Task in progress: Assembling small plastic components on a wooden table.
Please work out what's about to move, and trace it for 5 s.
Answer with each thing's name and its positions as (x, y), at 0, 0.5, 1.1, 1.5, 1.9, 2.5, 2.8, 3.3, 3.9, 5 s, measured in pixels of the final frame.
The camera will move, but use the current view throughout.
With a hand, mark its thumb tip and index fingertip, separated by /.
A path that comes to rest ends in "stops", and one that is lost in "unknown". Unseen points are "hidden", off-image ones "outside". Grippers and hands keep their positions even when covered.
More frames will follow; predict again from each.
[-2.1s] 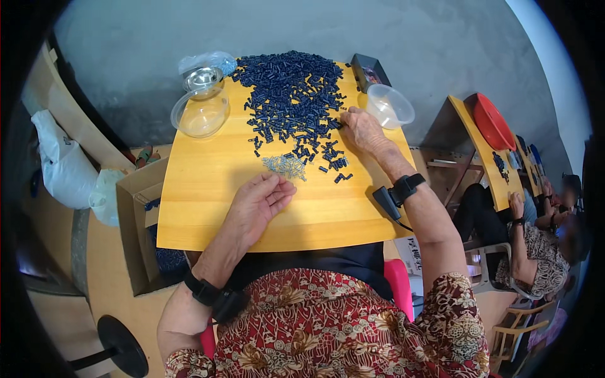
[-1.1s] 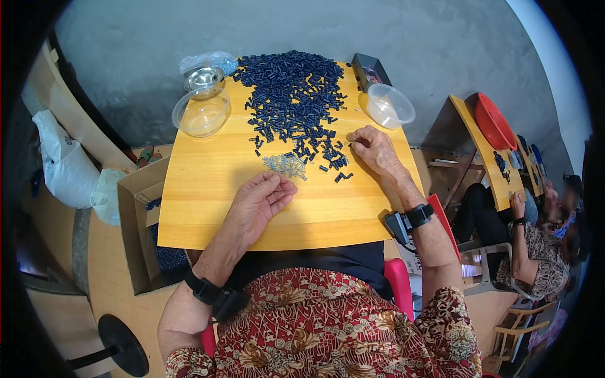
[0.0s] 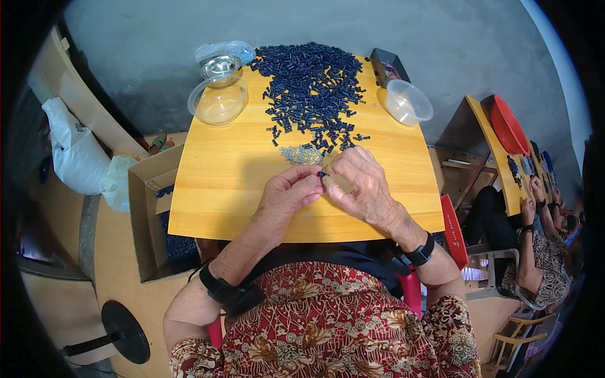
small dark blue plastic component: (321, 175) (312, 174) (316, 184) (317, 182) (314, 189) (319, 183) (317, 182) hidden hidden (310, 180)
left hand: (314, 177)/(318, 172) (307, 175)/(311, 171) (314, 181)/(318, 180) (316, 185)/(319, 179) (309, 179)/(314, 182) (315, 187)/(321, 186) (314, 186)/(320, 185) (315, 184)/(321, 186) (311, 186)/(316, 186) (307, 182)/(310, 181)
right hand: (333, 179)/(335, 170) (325, 183)/(326, 172) (326, 192)/(325, 176) (326, 191)/(326, 176) (323, 193)/(327, 182) (330, 189)/(330, 178) (325, 194)/(326, 178) (323, 194)/(324, 183) (322, 193)/(325, 183) (368, 133)/(367, 131)

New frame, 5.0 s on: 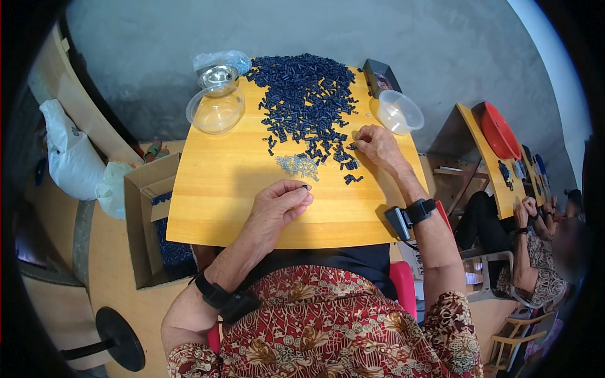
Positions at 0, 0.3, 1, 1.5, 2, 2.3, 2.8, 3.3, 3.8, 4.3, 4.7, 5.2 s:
right hand: (361, 143)/(360, 140) (356, 145)/(354, 142) (362, 161)/(361, 160) (366, 166)/(363, 161) (361, 168)/(362, 166) (363, 167)/(364, 166) (352, 177)/(354, 177) (334, 187)/(333, 181) (360, 174)/(363, 172) (360, 169)/(363, 167) (358, 170)/(360, 167) (334, 184)/(338, 180)

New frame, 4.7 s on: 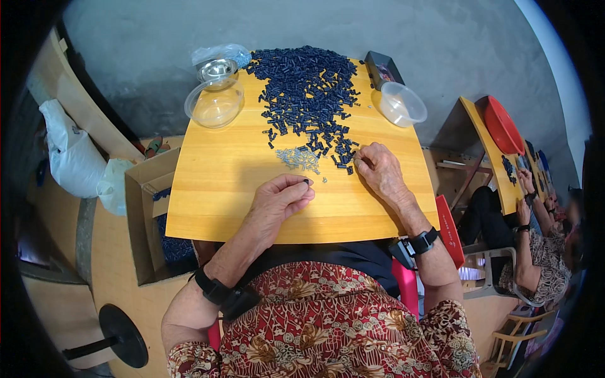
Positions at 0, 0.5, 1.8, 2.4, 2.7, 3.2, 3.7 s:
right hand: (360, 162)/(361, 160) (336, 177)/(339, 172) stops

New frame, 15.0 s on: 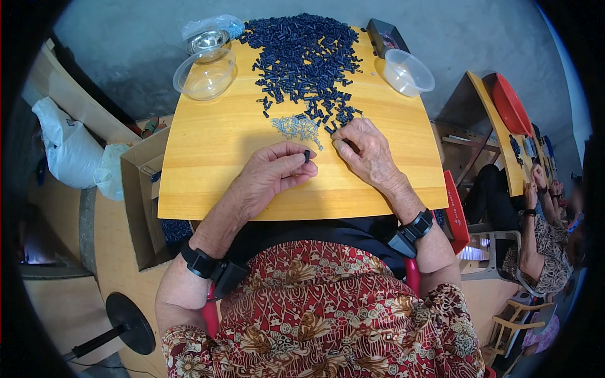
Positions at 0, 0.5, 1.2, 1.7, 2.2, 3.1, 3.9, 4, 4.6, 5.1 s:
right hand: (341, 143)/(341, 139) (341, 142)/(342, 139) (349, 133)/(350, 131) (331, 133)/(329, 125) (319, 160)/(311, 143) (316, 155)/(317, 144) (333, 121)/(334, 120) (333, 121)/(335, 121) (329, 125)/(332, 124) (334, 123)/(335, 122)

